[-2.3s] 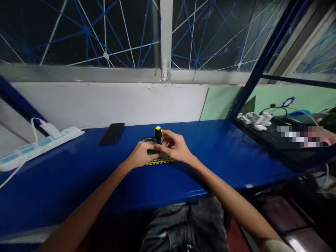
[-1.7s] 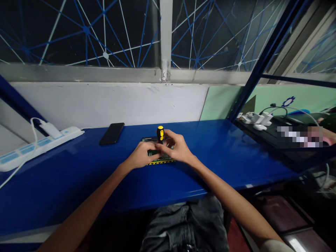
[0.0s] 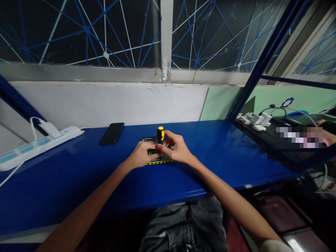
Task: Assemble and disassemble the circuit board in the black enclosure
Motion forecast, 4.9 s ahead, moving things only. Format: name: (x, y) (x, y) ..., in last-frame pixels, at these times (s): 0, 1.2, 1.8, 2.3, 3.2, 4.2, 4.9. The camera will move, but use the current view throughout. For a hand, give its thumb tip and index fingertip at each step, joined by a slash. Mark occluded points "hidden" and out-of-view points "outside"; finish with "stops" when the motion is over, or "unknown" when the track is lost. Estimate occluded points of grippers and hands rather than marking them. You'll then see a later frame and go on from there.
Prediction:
yellow and black screwdriver: (161, 137) (171, 130) (187, 126) (185, 129) (180, 126) (175, 128) (176, 128)
left hand: (162, 154)/(162, 154) (164, 154)/(165, 150) (165, 163)/(166, 154) (165, 163)/(166, 155) (167, 154)/(168, 151) (166, 151)/(167, 154) (166, 150)/(166, 153)
right hand: (159, 146)/(158, 138) (166, 134)/(170, 135) (185, 128)/(187, 131) (184, 131)/(186, 133) (177, 126)/(182, 130) (171, 130)/(175, 132) (171, 129)/(175, 132)

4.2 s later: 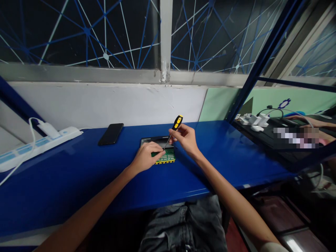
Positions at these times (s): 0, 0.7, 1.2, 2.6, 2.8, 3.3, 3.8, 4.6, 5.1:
left hand: (165, 152)/(166, 155) (166, 150)/(165, 153) (167, 157)/(167, 152) (170, 145)/(169, 146) (169, 145)/(171, 145) (170, 144)/(174, 145) (170, 144)/(171, 144) stops
right hand: (170, 130)/(174, 133) (170, 130)/(174, 132) (171, 131)/(176, 135) (166, 137)/(174, 138) (166, 133)/(169, 131) (170, 132)/(165, 120) (165, 132)/(168, 119) (167, 134)/(168, 118) (169, 133)/(168, 117)

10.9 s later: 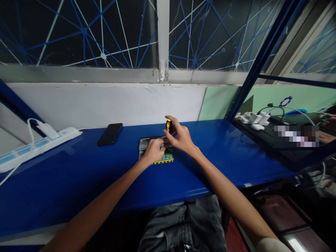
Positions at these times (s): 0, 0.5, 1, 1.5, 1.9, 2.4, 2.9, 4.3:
yellow and black screwdriver: (169, 130) (169, 130) (172, 127) (182, 125) (181, 127) (181, 126) (180, 124) (173, 125)
left hand: (167, 145)/(172, 144) (168, 145)/(172, 145) (167, 145)/(172, 143) (166, 147)/(174, 148) (166, 148)/(174, 148) (169, 148)/(174, 148) (173, 151)/(173, 151) (165, 145)/(167, 142)
right hand: (166, 132)/(166, 117) (166, 132)/(166, 118) (169, 128)/(170, 115) (179, 123)/(179, 116) (177, 126)/(178, 117) (177, 125)/(178, 118) (176, 122)/(179, 113) (168, 123)/(173, 113)

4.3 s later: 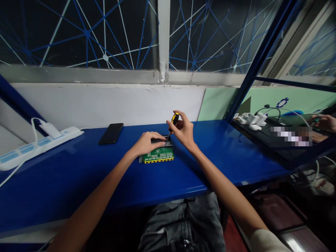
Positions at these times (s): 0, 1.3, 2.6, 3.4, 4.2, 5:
yellow and black screwdriver: (173, 125) (148, 130) stops
left hand: (165, 144)/(168, 141) (149, 146)/(151, 145) (148, 145)/(151, 144) stops
right hand: (169, 122)/(173, 113) (141, 133)/(144, 119) (148, 135)/(145, 117) stops

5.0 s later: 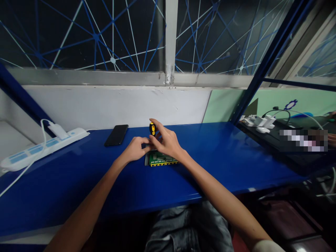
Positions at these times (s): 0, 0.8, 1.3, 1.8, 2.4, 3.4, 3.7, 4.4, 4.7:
yellow and black screwdriver: (153, 132) (153, 131) (152, 132) (152, 132) (152, 133) (153, 133) (154, 131) (189, 139) (188, 140)
right hand: (153, 137)/(151, 120) (153, 137)/(150, 120) (153, 137)/(150, 120) (152, 138)/(150, 120) (152, 138)/(148, 122) (151, 138)/(151, 122) (151, 138)/(152, 121) (186, 137)/(186, 132) (184, 139)/(185, 132)

